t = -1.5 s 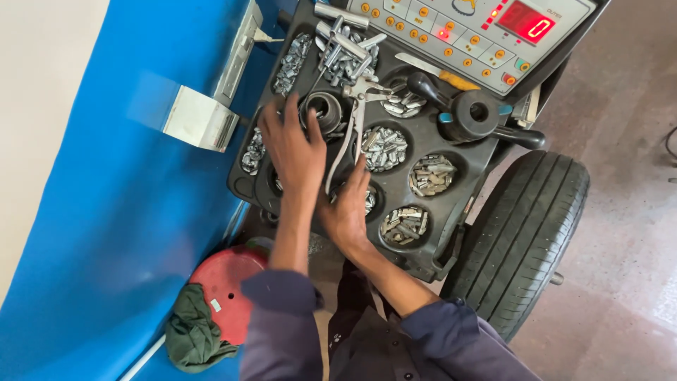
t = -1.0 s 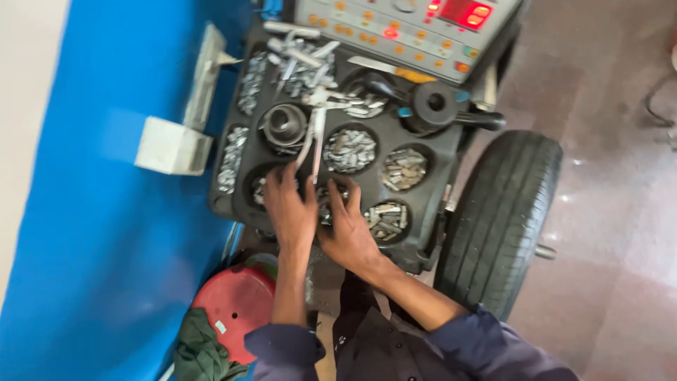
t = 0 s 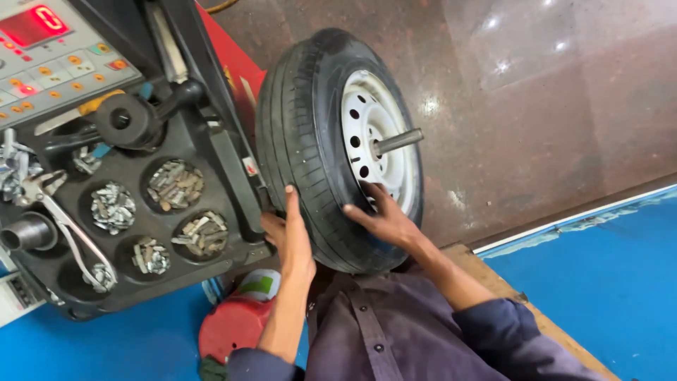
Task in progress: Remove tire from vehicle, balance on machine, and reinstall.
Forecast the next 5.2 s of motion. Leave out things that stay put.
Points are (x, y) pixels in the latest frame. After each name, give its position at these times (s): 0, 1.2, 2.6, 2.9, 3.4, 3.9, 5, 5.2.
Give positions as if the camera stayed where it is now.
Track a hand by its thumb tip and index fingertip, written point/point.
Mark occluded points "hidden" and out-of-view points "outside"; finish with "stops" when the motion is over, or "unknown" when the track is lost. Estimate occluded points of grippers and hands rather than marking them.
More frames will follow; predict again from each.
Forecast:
car tire on silver steel rim: (338, 153) (530, 121) outside outside outside outside outside outside
left hand: (293, 194)/(279, 208) (587, 87)/(541, 87) outside outside outside outside outside outside
right hand: (350, 205)/(365, 181) (601, 123)/(554, 128) outside outside outside outside outside outside

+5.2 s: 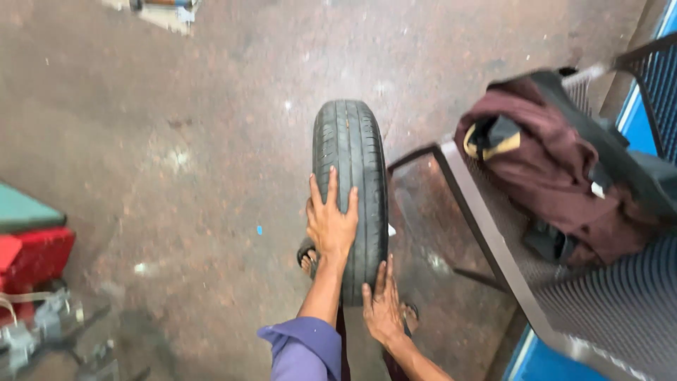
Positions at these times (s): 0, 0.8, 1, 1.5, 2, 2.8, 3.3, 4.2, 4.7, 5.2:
car tire on silver steel rim: (350, 199) outside outside outside outside outside outside outside outside outside
left hand: (355, 194)/(332, 168) outside outside outside outside outside outside outside outside outside
right hand: (366, 286)/(385, 259) (379, 45)/(404, 38) outside outside outside outside outside outside outside outside

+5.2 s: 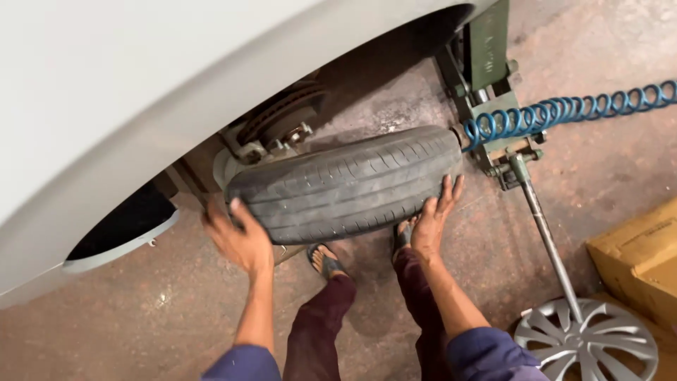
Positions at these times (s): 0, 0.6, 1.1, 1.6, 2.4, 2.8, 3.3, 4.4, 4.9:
car tire on silver steel rim: (345, 185) (327, 158) (319, 116) (291, 136) (284, 122) (283, 111) (284, 113) (290, 132) (281, 127)
left hand: (249, 202)/(223, 196) (226, 207)/(234, 190) (243, 210)/(238, 197) (216, 215)/(215, 190) (249, 195)/(249, 174) (255, 184)/(257, 162) (263, 179)/(274, 162) (286, 177)/(279, 171) (282, 178)/(278, 171)
right hand: (433, 198)/(453, 178) (427, 103)/(414, 95) (434, 109)/(416, 94) (416, 111)/(393, 89) (397, 91)/(379, 59) (400, 87)/(383, 47) (413, 70)/(422, 38) (323, 216)/(321, 211) (318, 156)/(323, 146)

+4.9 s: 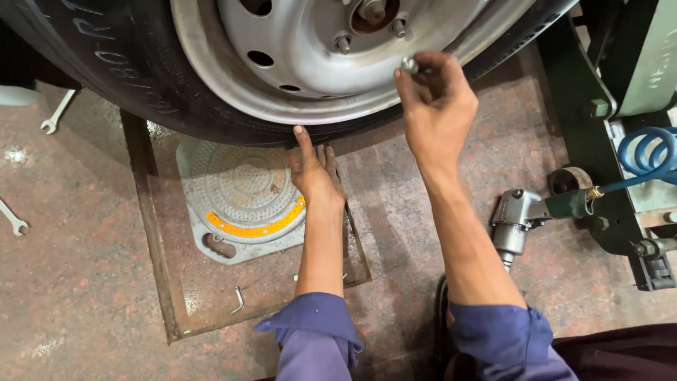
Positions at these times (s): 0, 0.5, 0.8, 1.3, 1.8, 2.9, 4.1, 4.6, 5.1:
car tire on silver steel rim: (328, 48) (328, 36) (327, 35) (331, 26) (334, 21) (334, 19) (344, 17) (336, 16) (333, 11)
steel lug nut: (408, 66) (403, 41) (406, 36) (403, 37) (405, 37) (400, 37) (407, 33) (403, 31) (404, 25)
left hand: (300, 131)/(290, 138) (301, 131)/(294, 142) (302, 131)/(293, 142) (301, 133)/(291, 148) (301, 133)/(290, 147) (300, 136)/(289, 145) (300, 134)/(298, 137) (341, 113)/(307, 145) (347, 111)/(297, 147)
right hand: (399, 73)/(415, 56) (395, 44)/(407, 33) (395, 32)/(405, 38) (401, 41)/(403, 51) (399, 36)/(406, 41) (404, 35)/(400, 54) (422, 24)/(387, 60) (396, 32)/(405, 47) (392, 25)/(408, 29)

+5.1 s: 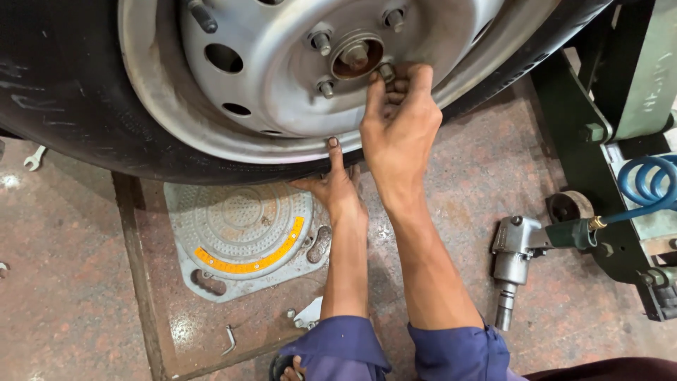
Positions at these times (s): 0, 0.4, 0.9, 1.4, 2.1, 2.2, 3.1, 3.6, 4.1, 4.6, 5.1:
car tire on silver steel rim: (312, 69) (314, 72) (311, 73) (309, 73) (319, 100) (381, 138) stops
steel lug nut: (291, 313) (291, 313) (291, 313) (291, 313) (291, 313) (291, 313) (305, 321) (268, 348) (267, 359) (273, 349) (265, 359)
steel lug nut: (298, 323) (298, 323) (298, 323) (298, 323) (298, 323) (298, 323) (298, 323) (298, 323) (307, 337) (274, 347) (280, 350)
left hand: (337, 147)/(288, 181) (337, 147)/(286, 181) (335, 148)/(287, 184) (334, 146)/(286, 184) (324, 160)/(290, 184) (315, 179)/(297, 188) (247, 340)/(273, 315) (268, 327)/(286, 303) (261, 347)/(271, 329) (265, 332)/(278, 321) (267, 340)/(276, 325)
right hand: (375, 74)/(392, 76) (401, 62)/(376, 96) (407, 69)/(374, 98) (399, 69)/(370, 85) (385, 86)/(365, 110) (372, 118)/(350, 145) (305, 322)/(299, 311) (287, 340)/(272, 329) (308, 345)/(298, 334) (278, 352)/(268, 341) (323, 345)/(311, 339)

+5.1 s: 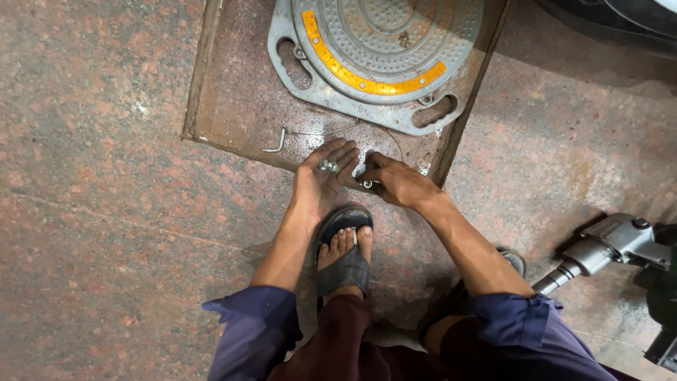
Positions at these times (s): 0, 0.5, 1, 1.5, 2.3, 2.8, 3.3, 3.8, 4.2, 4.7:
steel lug nut: (323, 165) (375, 155) hidden hidden hidden hidden hidden hidden hidden hidden
steel lug nut: (332, 167) (378, 158) outside outside outside outside outside outside outside outside
steel lug nut: (368, 183) (391, 151) outside hidden hidden hidden hidden hidden hidden hidden
left hand: (330, 150)/(343, 142) (364, 136)/(389, 120) outside unknown
right hand: (369, 191)/(358, 179) (394, 162)/(381, 133) unknown

